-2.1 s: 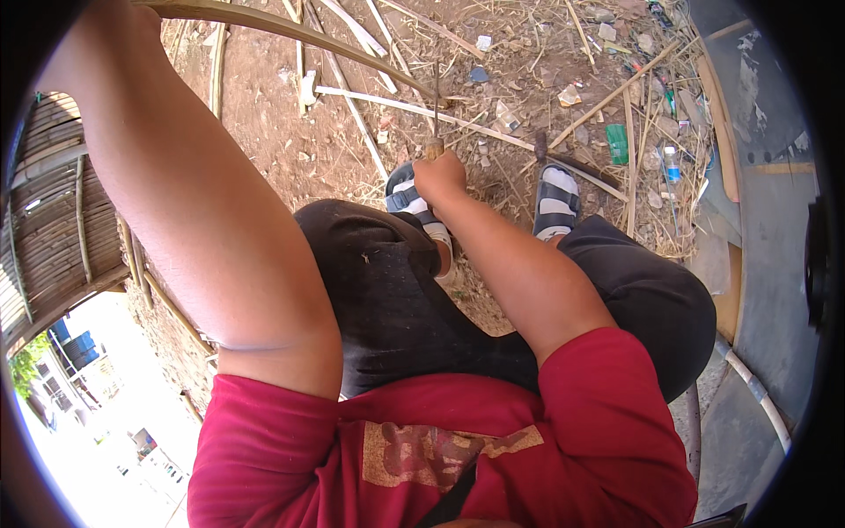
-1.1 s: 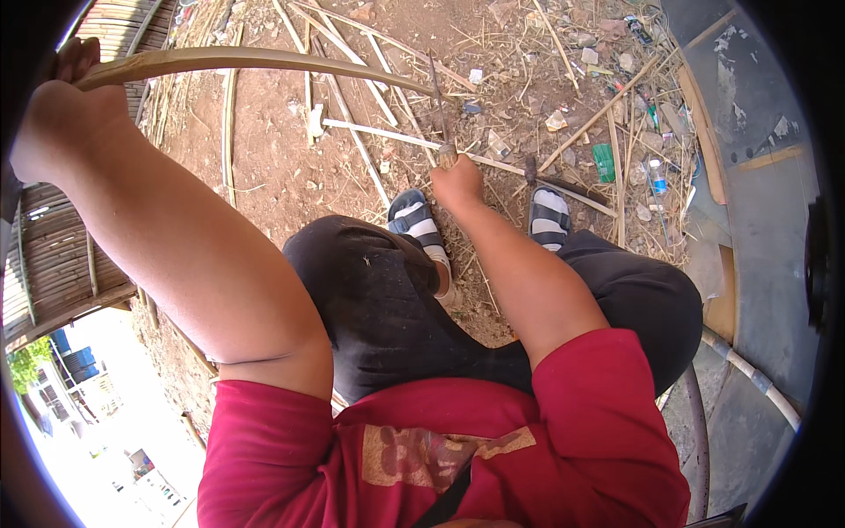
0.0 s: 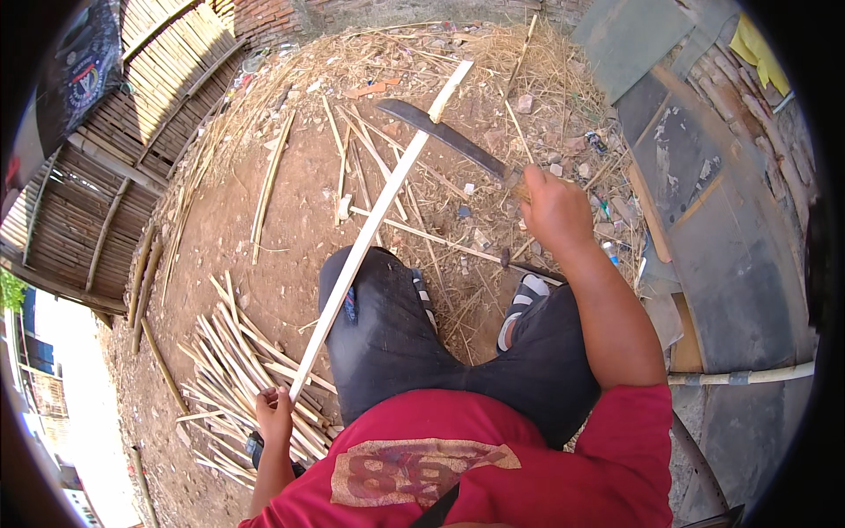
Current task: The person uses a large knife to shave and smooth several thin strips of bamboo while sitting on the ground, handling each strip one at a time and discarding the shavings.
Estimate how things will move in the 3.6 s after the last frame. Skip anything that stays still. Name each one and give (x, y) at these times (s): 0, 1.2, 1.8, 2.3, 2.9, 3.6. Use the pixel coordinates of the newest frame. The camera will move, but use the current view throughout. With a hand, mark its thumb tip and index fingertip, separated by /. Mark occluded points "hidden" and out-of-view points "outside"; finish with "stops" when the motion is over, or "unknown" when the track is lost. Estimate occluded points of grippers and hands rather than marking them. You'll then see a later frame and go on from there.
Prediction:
large knife with wooden handle: (465, 147) (424, 210) (448, 165) (435, 185) (454, 171) (424, 197)
long bamboo strip: (376, 218) (385, 228) (394, 244) (393, 239) (313, 225) (285, 209)
left hand: (278, 387)/(275, 388) (323, 370)/(309, 378) (313, 371)/(297, 377) (311, 370)/(297, 379) (260, 295)/(245, 299) (215, 220)/(211, 203)
right hand: (526, 204)/(534, 186) (497, 234)/(502, 213) (507, 212)/(517, 194) (505, 219)/(502, 194) (506, 220)/(512, 191) (478, 225)/(482, 209)

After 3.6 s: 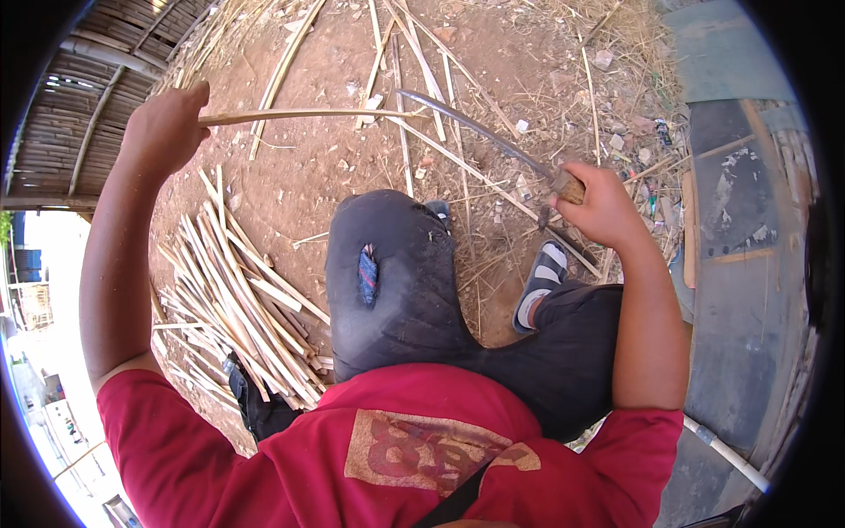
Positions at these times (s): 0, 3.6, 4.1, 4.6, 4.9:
large knife with wooden handle: (499, 140) (456, 106) (449, 145) (443, 118) (444, 138)
long bamboo strip: (301, 114) (346, 56) (359, 52) (358, 53) (345, 57)
left hand: (199, 125)/(196, 103) outside outside outside outside
right hand: (559, 202)/(565, 181) (448, 138)/(461, 146) (450, 164)/(449, 184) (446, 155)/(452, 163) (452, 157)/(456, 176)

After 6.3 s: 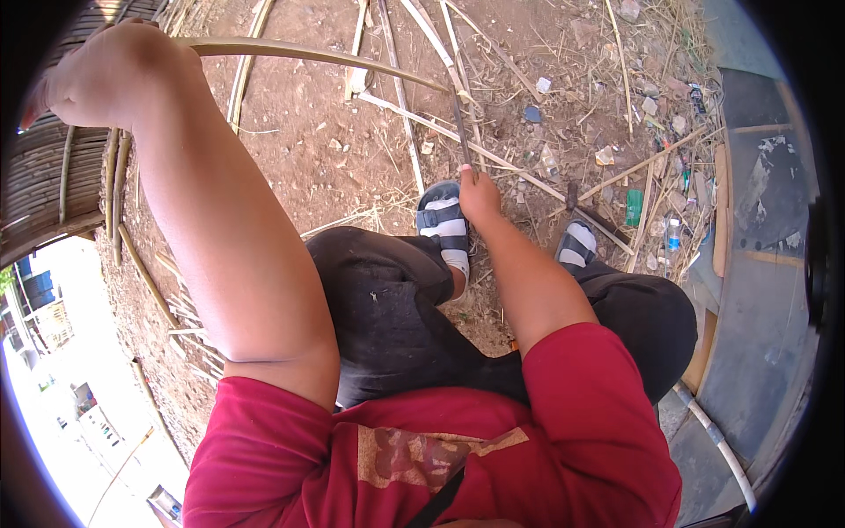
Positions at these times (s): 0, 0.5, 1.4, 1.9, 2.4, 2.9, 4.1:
large knife with wooden handle: (461, 129) (445, 84) (432, 138) (457, 121) (459, 119) (424, 96) (429, 64)
long bamboo strip: (284, 49) (271, 62) (264, 67) (276, 51) (279, 56) (250, 45) outside
left hand: (66, 87)/(84, 53) (70, 84)/(73, 76) (79, 70)/(87, 53) (70, 96)/(79, 63) (52, 129)/(88, 74) unknown
right hand: (464, 167)/(473, 180) (440, 138)/(451, 139) (440, 163)/(450, 176) (463, 142)/(448, 164) (458, 146)/(467, 156) (432, 145)/(442, 142) (462, 151)/(473, 123)

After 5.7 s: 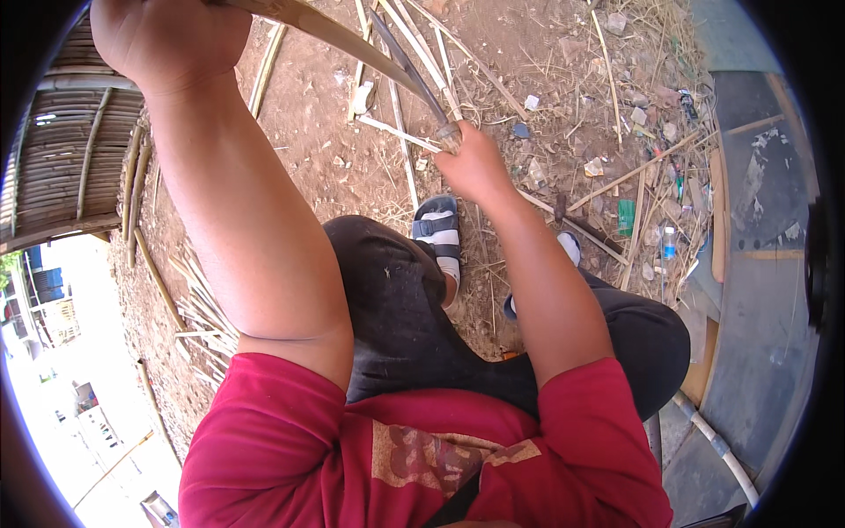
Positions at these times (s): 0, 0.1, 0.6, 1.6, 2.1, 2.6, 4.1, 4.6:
large knife with wooden handle: (417, 79) (424, 74) (438, 87) (418, 83) (401, 70) (398, 71) (385, 65) (392, 66)
long bamboo strip: (330, 33) (330, 34) (345, 27) (324, 35) (328, 36) (333, 38) (316, 38) (312, 44)
right hand: (439, 151)/(448, 128) (449, 145)/(456, 126) (457, 156)/(465, 140) (434, 155)/(446, 135) (430, 144)/(441, 126) (418, 148)/(431, 125) (426, 139)/(436, 117) (431, 150)/(442, 131)

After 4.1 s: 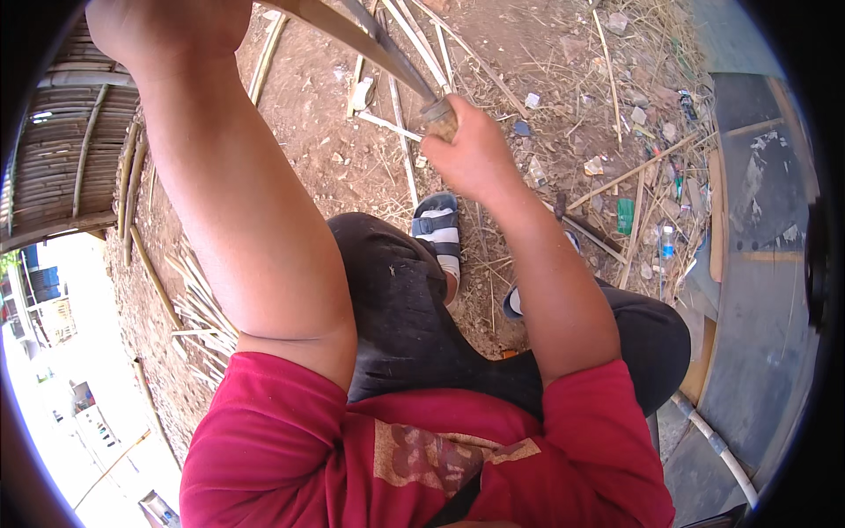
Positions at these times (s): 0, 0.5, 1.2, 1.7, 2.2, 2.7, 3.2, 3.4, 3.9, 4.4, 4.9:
large knife with wooden handle: (399, 59) (404, 61) (451, 115) (448, 67) (429, 51) (411, 70) (403, 73) (454, 133) (452, 110) outside hidden
long bamboo strip: (337, 26) (337, 30) (356, 28) (368, 20) (361, 12) (363, 19) (369, 22) (370, 17) (334, 16) outside outside
right hand: (438, 136)/(448, 114) (442, 147)/(452, 129) (454, 176)/(460, 163) (459, 144)/(464, 130) (435, 134)/(445, 116) (429, 148)/(443, 132) (417, 159)/(432, 139) (448, 186)/(461, 175) (445, 174)/(455, 168) (536, 31)/(548, 27) (724, 115)/(720, 75)

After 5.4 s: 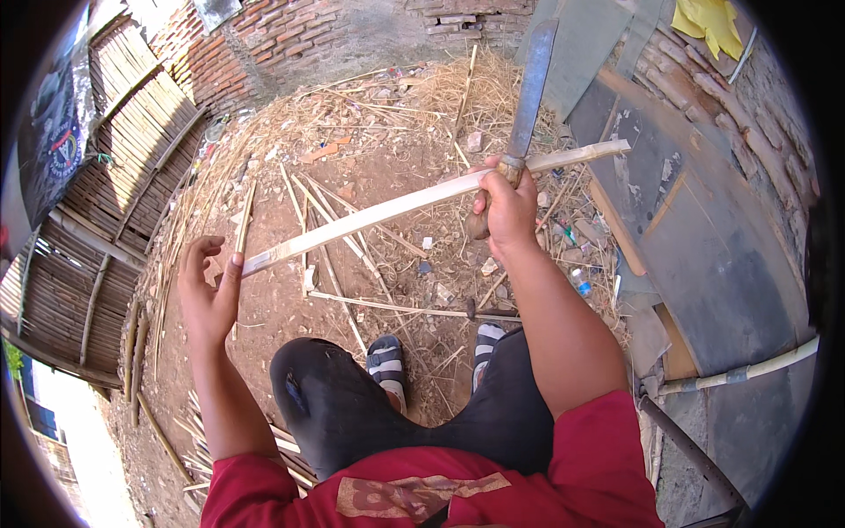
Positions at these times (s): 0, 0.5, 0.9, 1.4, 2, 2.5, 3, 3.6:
large knife with wooden handle: (523, 125) (432, 105) (346, 304) (344, 276) (337, 279) (368, 220) (365, 210) (351, 247)
long bamboo strip: (416, 201) (376, 190) (349, 278) (346, 279) (340, 279) (351, 292) (349, 279) (352, 282)
left hand: (237, 259)/(218, 240) (289, 347)/(270, 357) (291, 423)/(289, 435) (298, 425)/(292, 438) (296, 425)/(287, 436) (292, 431)/(281, 442) (295, 427)/(285, 437) (289, 431)/(280, 438)
right hand: (482, 174)/(486, 160) (461, 199)/(460, 167) (418, 290)/(413, 270) (413, 292)/(407, 273) (408, 288)/(404, 270) (431, 254)/(428, 232) (428, 249)/(427, 228) (426, 261)/(421, 242)

